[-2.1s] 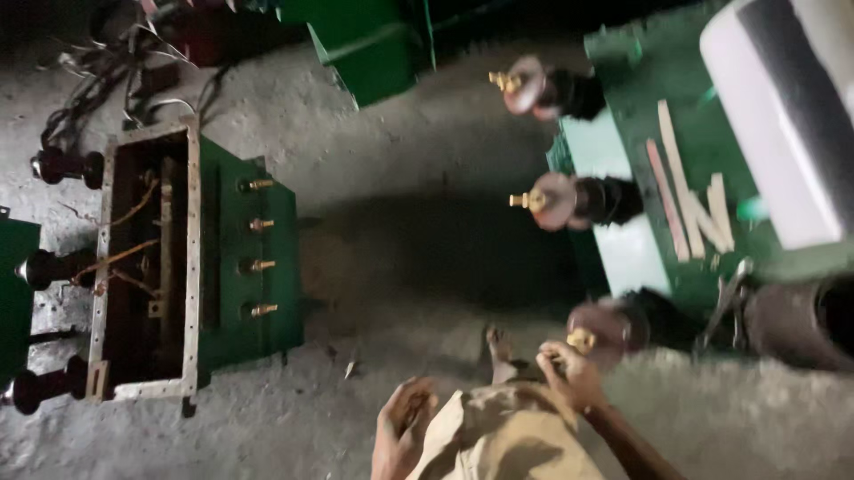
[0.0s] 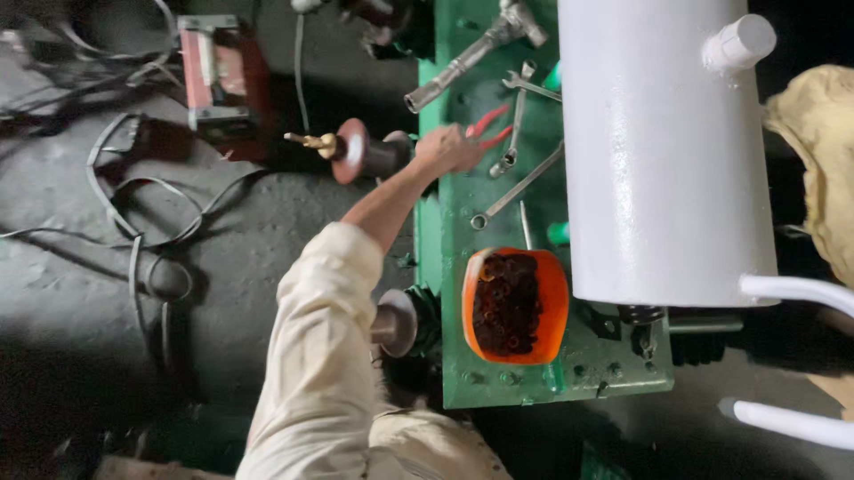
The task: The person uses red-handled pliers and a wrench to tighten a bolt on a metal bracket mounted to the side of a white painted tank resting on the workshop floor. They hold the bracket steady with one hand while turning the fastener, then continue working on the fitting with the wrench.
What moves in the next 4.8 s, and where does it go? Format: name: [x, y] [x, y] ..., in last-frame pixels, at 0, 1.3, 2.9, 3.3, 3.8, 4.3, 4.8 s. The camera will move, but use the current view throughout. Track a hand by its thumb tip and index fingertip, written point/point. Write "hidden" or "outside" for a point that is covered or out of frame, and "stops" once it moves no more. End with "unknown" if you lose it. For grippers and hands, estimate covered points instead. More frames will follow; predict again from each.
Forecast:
left hand: [479, 154]/[464, 156] outside outside outside outside outside outside

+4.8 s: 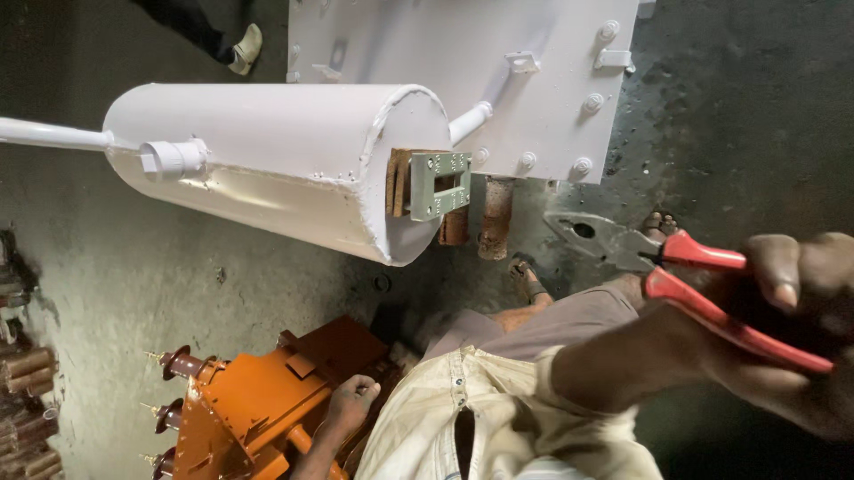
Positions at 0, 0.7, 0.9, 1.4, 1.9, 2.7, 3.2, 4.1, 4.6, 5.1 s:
red-handled pliers: [694, 280] [631, 228] [727, 270] [602, 242] [744, 270] [707, 253] [609, 211] [604, 242] [611, 209] [668, 222]
left hand: [385, 378]/[380, 379] [386, 374]/[379, 372] [384, 374]/[378, 373] [377, 376]/[369, 376] [386, 365]/[378, 361] [395, 367]/[389, 363] [381, 389]/[372, 385] [386, 365]/[376, 351] [376, 381]/[365, 368] [385, 354]/[376, 341]
right hand: [768, 329]/[810, 294] [737, 295]/[786, 251] [813, 346]/outside [723, 305]/[767, 274] outside [764, 273]/[819, 263] [651, 229]/[704, 206] [657, 278]/[704, 247] [683, 210]/[724, 191] [694, 243]/[749, 219]

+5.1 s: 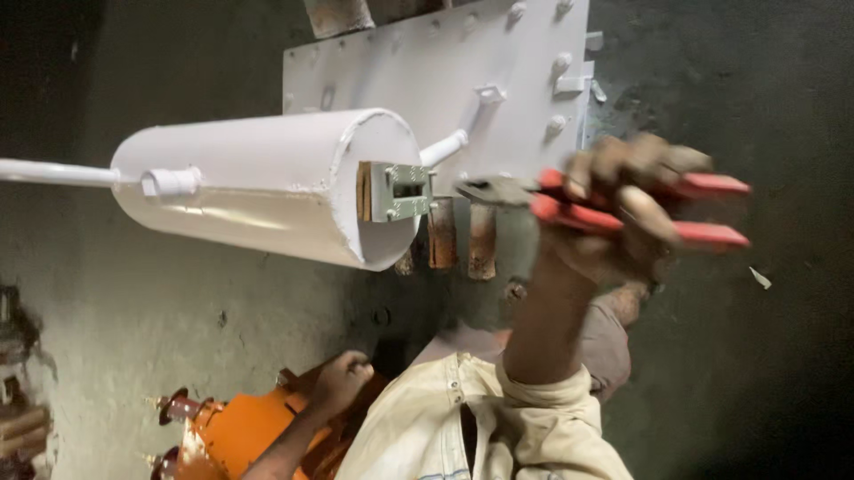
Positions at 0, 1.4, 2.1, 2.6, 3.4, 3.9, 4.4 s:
red-handled pliers: [594, 204] [592, 216] [625, 202] [563, 195] [558, 203] [606, 174] [686, 306]
left hand: [374, 368]/[365, 356] [368, 406]/[357, 393] [372, 385]/[363, 371] [371, 415]/[360, 399] [382, 390]/[371, 374] [384, 385]/[374, 370] [387, 418]/[376, 406]
right hand: [617, 221]/[657, 195] [619, 228]/[651, 187] [612, 204]/[643, 187] [574, 190]/[602, 169] [572, 199]/[607, 168] [605, 147]/[634, 130] [668, 297]/[698, 277]

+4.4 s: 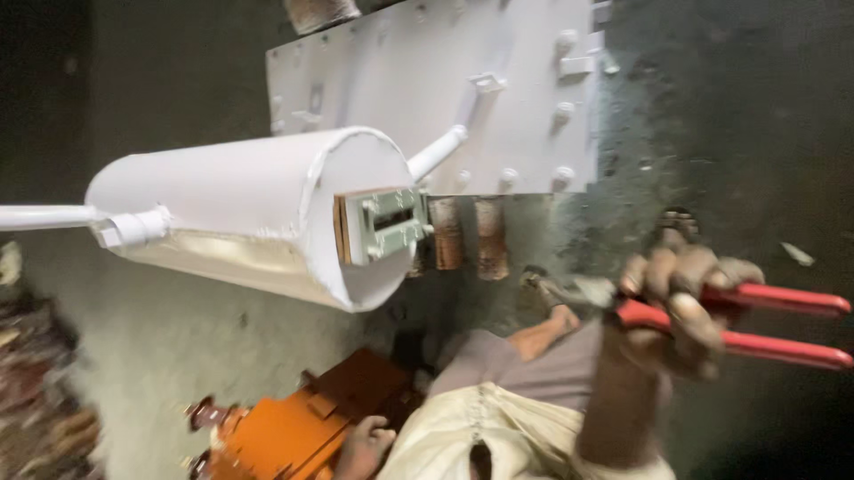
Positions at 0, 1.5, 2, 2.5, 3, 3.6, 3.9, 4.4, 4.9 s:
red-handled pliers: [694, 315] outside outside outside hidden hidden hidden hidden hidden
left hand: [400, 420]/[389, 408] outside outside outside outside outside outside outside outside
right hand: [674, 304]/[707, 282] outside outside outside outside outside outside outside outside

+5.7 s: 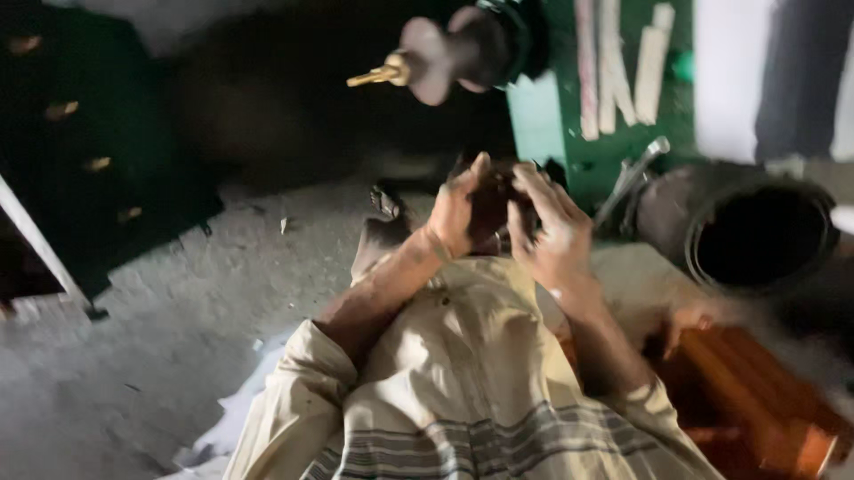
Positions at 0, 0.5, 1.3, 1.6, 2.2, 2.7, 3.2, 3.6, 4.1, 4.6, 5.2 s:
small steel hex nut: hidden [327, 266] hidden hidden hidden outside outside outside outside stops
left hand: [484, 151]/[535, 165] [314, 270]/[340, 239] [222, 446]/[213, 432] [249, 444]/[240, 438] outside outside outside outside stops
right hand: [515, 201]/[518, 168] [343, 295]/[330, 284] [181, 467]/[169, 471] outside outside outside outside outside outside outside outside

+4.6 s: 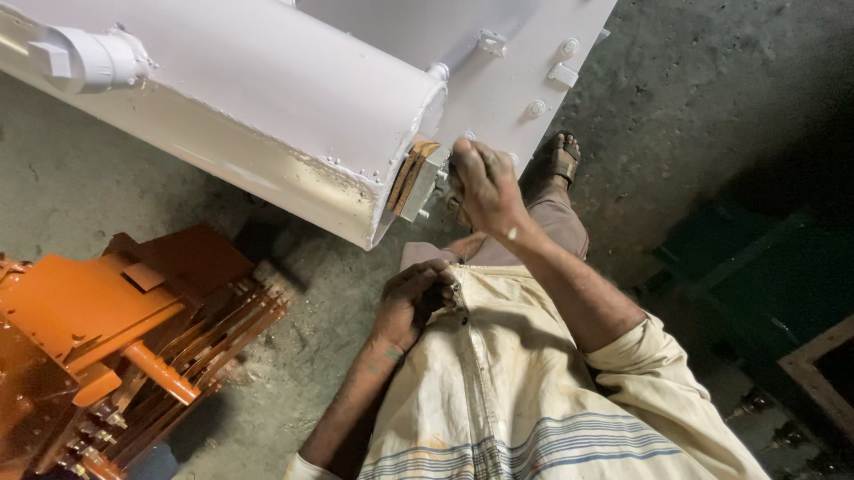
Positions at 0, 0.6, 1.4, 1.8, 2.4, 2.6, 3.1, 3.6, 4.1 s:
left hand: [428, 274]/[441, 265] [425, 276]/[438, 264] [425, 271]/[438, 261] [431, 272]/[444, 261] [431, 272]/[446, 260] [429, 270]/[443, 258] [433, 266]/[445, 257] [432, 268]/[446, 256] [420, 250]/[451, 225]
right hand: [470, 143]/[470, 174] [480, 147]/[466, 169] [464, 161]/[462, 153] [469, 144]/[465, 164] [465, 162]/[460, 178] [469, 166]/[468, 157] [471, 137]/[466, 163] [469, 141]/[461, 175] [467, 180]/[464, 177]

